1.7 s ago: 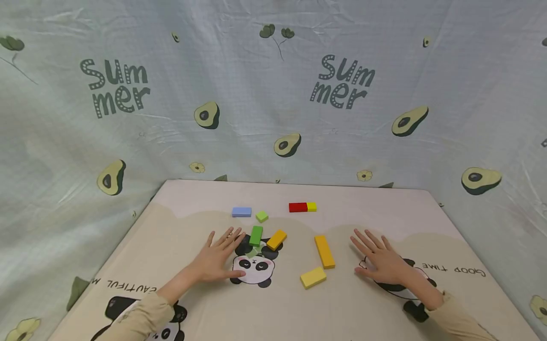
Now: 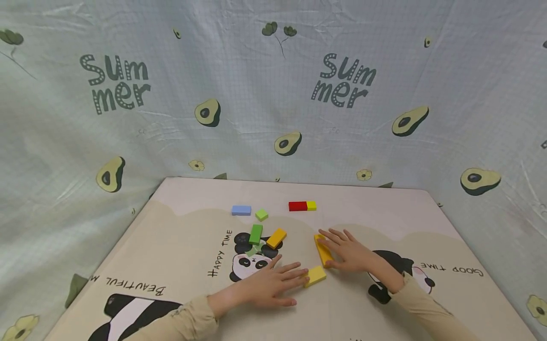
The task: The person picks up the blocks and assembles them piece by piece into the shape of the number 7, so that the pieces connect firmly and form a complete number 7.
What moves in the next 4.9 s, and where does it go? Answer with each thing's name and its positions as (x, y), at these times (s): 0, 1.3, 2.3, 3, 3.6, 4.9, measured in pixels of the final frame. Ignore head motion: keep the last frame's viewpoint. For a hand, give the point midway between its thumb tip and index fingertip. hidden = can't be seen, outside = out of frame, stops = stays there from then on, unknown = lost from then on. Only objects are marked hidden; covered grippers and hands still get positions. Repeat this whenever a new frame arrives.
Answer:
long orange block: (323, 250) (324, 250) (324, 250) (329, 254) (342, 260) (337, 281)
right hand: (318, 253) (316, 254) (316, 255) (320, 254) (331, 260) (325, 282)

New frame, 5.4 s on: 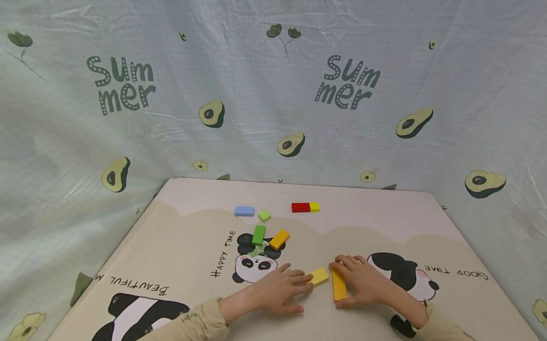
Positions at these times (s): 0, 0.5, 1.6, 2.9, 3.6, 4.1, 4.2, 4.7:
pale yellow rectangular block: (318, 277) (318, 277) (319, 276) (317, 279) (317, 280) (314, 276) (314, 274) (316, 261)

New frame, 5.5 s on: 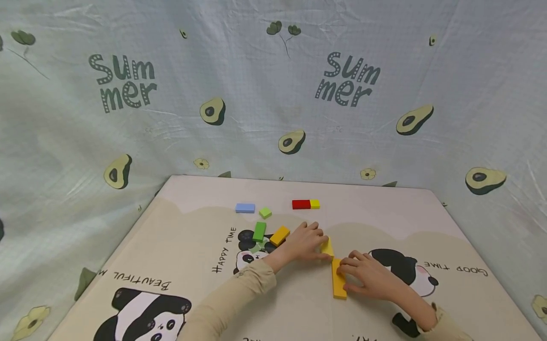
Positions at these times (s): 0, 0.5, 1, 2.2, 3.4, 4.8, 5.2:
left hand: (324, 252) (330, 251) (333, 250) (336, 251) (332, 266) (335, 275) (335, 276)
right hand: (335, 280) (335, 281) (335, 280) (336, 280) (341, 280) (329, 223) (320, 214)

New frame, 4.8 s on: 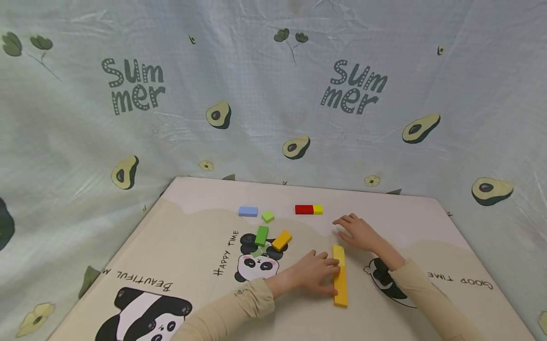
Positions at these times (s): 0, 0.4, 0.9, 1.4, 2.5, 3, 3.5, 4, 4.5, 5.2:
red rectangular block: (304, 209) (304, 209) (304, 209) (304, 210) (306, 218) (305, 220) (311, 224) (321, 227) (331, 229) (343, 234)
right hand: (332, 230) (323, 220) (313, 214) (309, 215) (303, 217) (301, 220) (306, 224) (314, 226) (324, 230) (335, 235)

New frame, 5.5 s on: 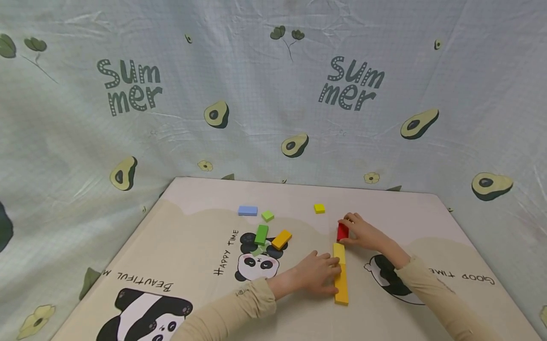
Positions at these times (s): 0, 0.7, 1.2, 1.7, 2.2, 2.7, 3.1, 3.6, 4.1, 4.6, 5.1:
right hand: (335, 233) (331, 235) (330, 235) (330, 237) (333, 238) (337, 254) (336, 260) stops

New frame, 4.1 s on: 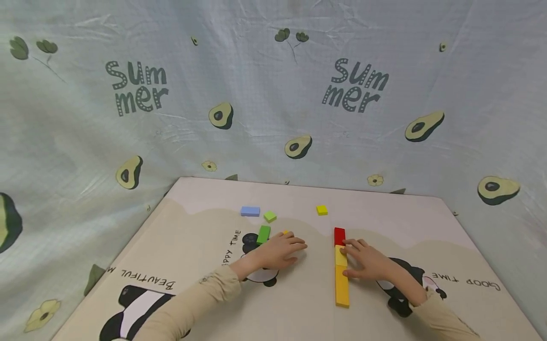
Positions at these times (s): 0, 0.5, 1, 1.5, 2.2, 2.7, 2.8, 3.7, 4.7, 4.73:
short orange block: (285, 234) (285, 234) (285, 241) (285, 240) (284, 241) (286, 242) (286, 241) (297, 238) (327, 227) (328, 227)
left hand: (299, 253) (287, 245) (283, 245) (283, 245) (281, 242) (283, 243) (283, 243) (293, 238) (322, 230) (323, 230)

